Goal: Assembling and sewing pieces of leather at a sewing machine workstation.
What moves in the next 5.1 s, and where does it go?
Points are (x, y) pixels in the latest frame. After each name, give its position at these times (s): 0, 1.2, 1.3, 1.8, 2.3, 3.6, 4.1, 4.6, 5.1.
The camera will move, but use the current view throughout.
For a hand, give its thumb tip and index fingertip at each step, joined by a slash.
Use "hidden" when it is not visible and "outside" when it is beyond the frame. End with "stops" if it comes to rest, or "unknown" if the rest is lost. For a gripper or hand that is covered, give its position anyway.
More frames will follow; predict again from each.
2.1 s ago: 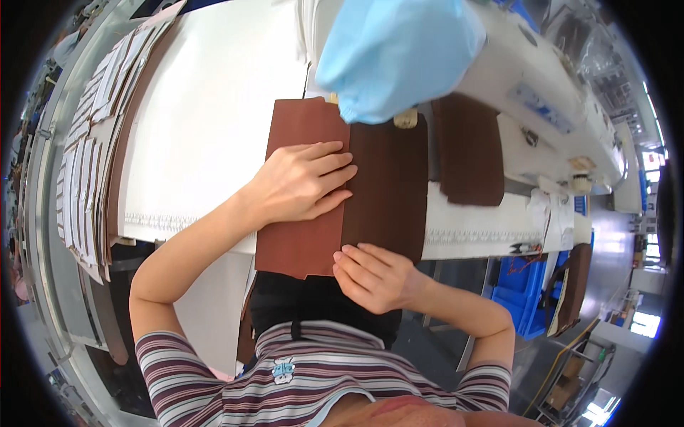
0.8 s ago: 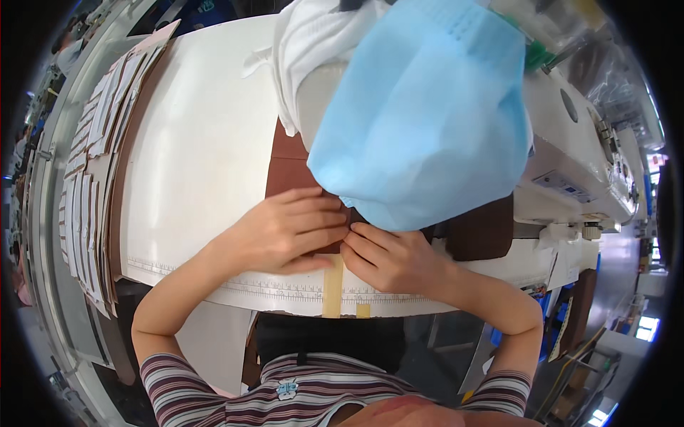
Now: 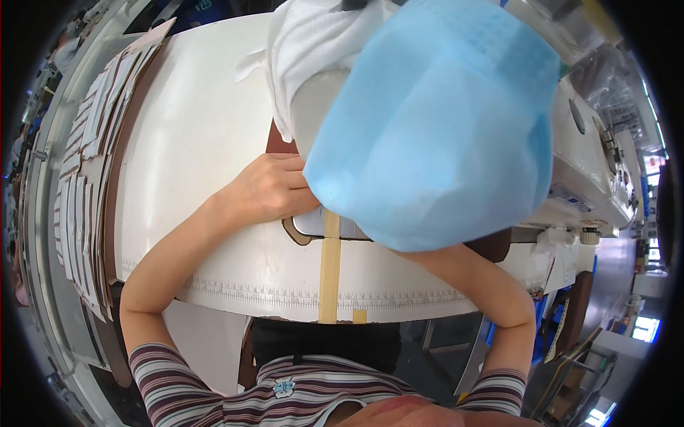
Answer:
two-tone brown leather panel: (282, 141) (294, 133) (281, 97) (184, 339) (188, 276) (188, 276) (185, 287) (222, 287) (200, 260)
dark brown leather piece: (492, 246) (487, 237) (478, 223) (463, 199) (471, 192) (348, 317) (347, 308) hidden hidden
left hand: (308, 202)/(313, 195) (300, 29)/(294, 19) (235, 37)/(232, 29) (169, 323)/(162, 313) (160, 274)/(160, 269) (162, 275)/(159, 268) (176, 302)/(172, 298) (206, 316)/(204, 304) (190, 277)/(180, 273)
right hand: (360, 205)/(351, 189) (450, 250)/(453, 254) (477, 226)/(474, 230) (472, 200)/(475, 193) (481, 193)/(488, 175) (383, 284)/(389, 286) (386, 256)/(371, 235) unknown

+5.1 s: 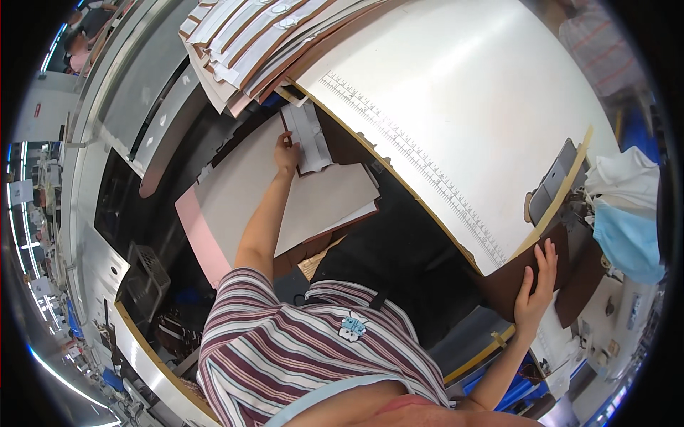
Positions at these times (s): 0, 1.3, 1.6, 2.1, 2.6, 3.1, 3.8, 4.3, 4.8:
reddish-brown leather piece with white backing: hidden (213, 9) outside (173, 8) (430, 53) (463, 187) (493, 228) (489, 222) (493, 220)
left hand: (297, 145)/(289, 135) (196, 8)/outside outside (178, 12)/(179, 9) (424, 19)/(430, 7) (521, 165)/(536, 151) (543, 187)/(550, 194) (538, 181)/(547, 195) (542, 181)/(550, 195)

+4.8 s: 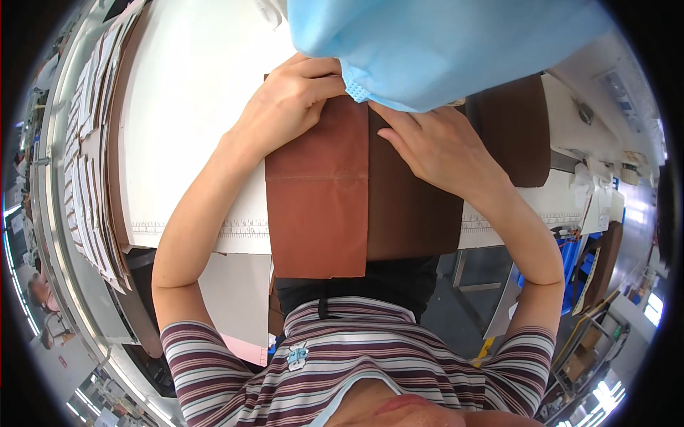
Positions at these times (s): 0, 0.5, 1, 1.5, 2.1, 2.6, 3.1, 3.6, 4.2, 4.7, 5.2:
reddish-brown leather piece with white backing: (317, 179) (314, 169) (317, 173) (318, 175) (317, 175) (310, 124) (296, 91) (289, 77) (275, 56) (262, 76) (255, 89)
dark brown leather piece: (414, 184) (414, 171) (416, 160) (417, 159) (416, 165) (417, 158) (420, 165) hidden hidden (428, 70) hidden
dark brown leather piece: (511, 130) (511, 130) (511, 130) (511, 130) (511, 130) (511, 130) (511, 130) (511, 130) (512, 124) (512, 120) (463, 169)
left hand: (320, 91)/(345, 89) (321, 93)/(350, 85) (343, 262)/(355, 248) (345, 265)/(352, 257) (358, 179)/(365, 152) (350, 154)/(361, 136) (338, 139)/(351, 121) (326, 156)/(343, 143) (318, 112)/(315, 108) (302, 89)/(310, 81) outside
right hand: (386, 135)/(381, 104) (392, 133)/(382, 106) (377, 249)/(375, 247) (377, 258)/(374, 257) (375, 266)/(369, 263) (380, 232)/(373, 221) (384, 192)/(377, 182) (379, 146)/(375, 139) (382, 108)/(378, 95) (508, 89)/(510, 81) (463, 184)/(471, 178)

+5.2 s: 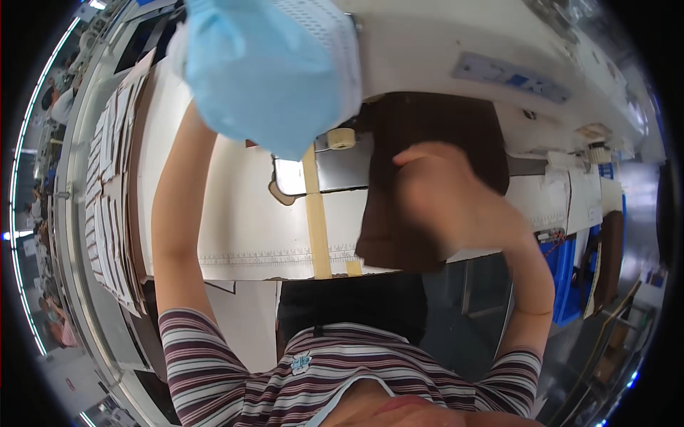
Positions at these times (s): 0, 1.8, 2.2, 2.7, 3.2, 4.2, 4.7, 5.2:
reddish-brown leather piece with white backing: (252, 143) (243, 281) (259, 276) (249, 289) stops
dark brown leather piece: hidden (246, 251) (268, 245) (241, 277) hidden hidden hidden hidden
reddish-brown leather piece with white backing: hidden hidden hidden (98, 148) (117, 114) (286, 205) (245, 303) (314, 225)
dark brown leather piece: (406, 192) hidden (379, 223) (369, 221) (364, 217) (363, 217) (366, 215) (372, 215)
left hand: (242, 57)/(239, 47) (242, 295)/(237, 283) (271, 296)/(262, 282) (106, 158)/(104, 153) (112, 132)/(112, 133) (278, 142)/(285, 124) (211, 246)/(222, 248) (303, 149)/(313, 142)

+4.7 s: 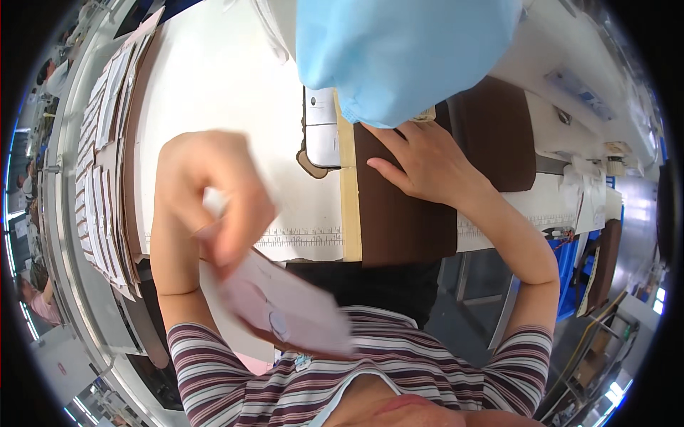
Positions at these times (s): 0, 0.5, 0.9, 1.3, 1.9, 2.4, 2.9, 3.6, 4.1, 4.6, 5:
reddish-brown leather piece with white backing: (276, 299) (334, 204) (324, 199) (323, 195) (321, 186) (320, 186) (322, 189) (317, 171) (313, 138) (297, 110) (293, 103)
dark brown leather piece: (406, 197) (412, 196) (411, 198) (410, 198) (409, 180) (410, 183) (412, 183) (409, 174) (410, 166) (412, 162) hidden
left hand: (233, 230)/(245, 231) (327, 120)/(339, 113) (318, 119)/(338, 115) (314, 117)/(335, 114) (348, 251)/(363, 225) (343, 272)/(352, 264) (348, 278)/(355, 270) (360, 178)/(364, 151) (347, 168)/(358, 151) (340, 170)/(350, 151) (328, 169)/(346, 156)
right hand: (376, 162)/(370, 119) (375, 166)/(371, 125) (375, 164)/(371, 123) (375, 160)/(372, 119) (377, 261)/(374, 236) (377, 263)/(378, 263) (378, 268)/(374, 265) (375, 262)/(372, 257) (377, 231)/(372, 221) (378, 191)/(371, 183) (376, 158)/(372, 153)

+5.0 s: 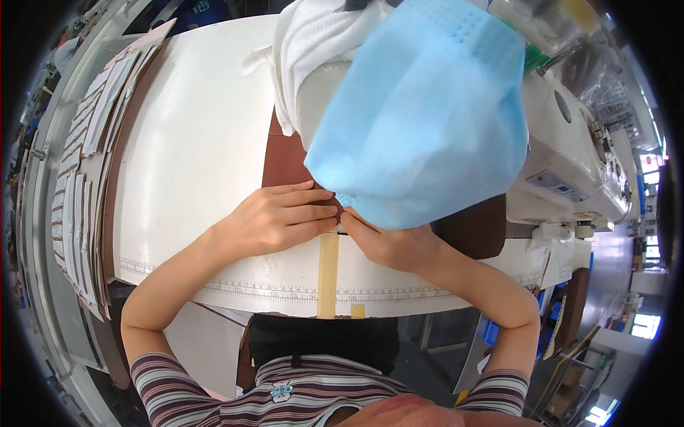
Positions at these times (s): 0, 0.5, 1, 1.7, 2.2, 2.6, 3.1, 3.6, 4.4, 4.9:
reddish-brown leather piece with white backing: (286, 160) (280, 135) (276, 127) (255, 152) (110, 100) (158, 269) (169, 311) (229, 309) (208, 331) (208, 331)
dark brown leather piece: hidden hidden hidden (395, 151) (200, 82) (217, 264) (194, 279) (239, 276) (217, 307) (217, 307)
dark brown leather piece: (476, 226) (477, 212) (478, 197) (407, 266) (365, 261) (352, 264) (365, 267) (363, 267) (360, 267) (361, 259)
reddish-brown leather piece with white backing: hidden hidden hidden hidden hidden hidden hidden hidden (100, 124) (116, 85)
left hand: (312, 229)/(329, 219) (307, 196)/(309, 191) (311, 166)/(310, 163) (270, 55)/(270, 46) (120, 92)/(127, 76) (155, 267)/(162, 255) (178, 319)/(157, 312) (229, 317)/(222, 317) (185, 310)/(173, 308) (118, 110)/(112, 105)
right hand: (356, 223)/(354, 218) (369, 212)/(361, 191) (436, 201)/(434, 189) (403, 288)/(401, 280) (364, 270)/(352, 245) (369, 242)/(354, 219) (381, 235)/(366, 214) unknown

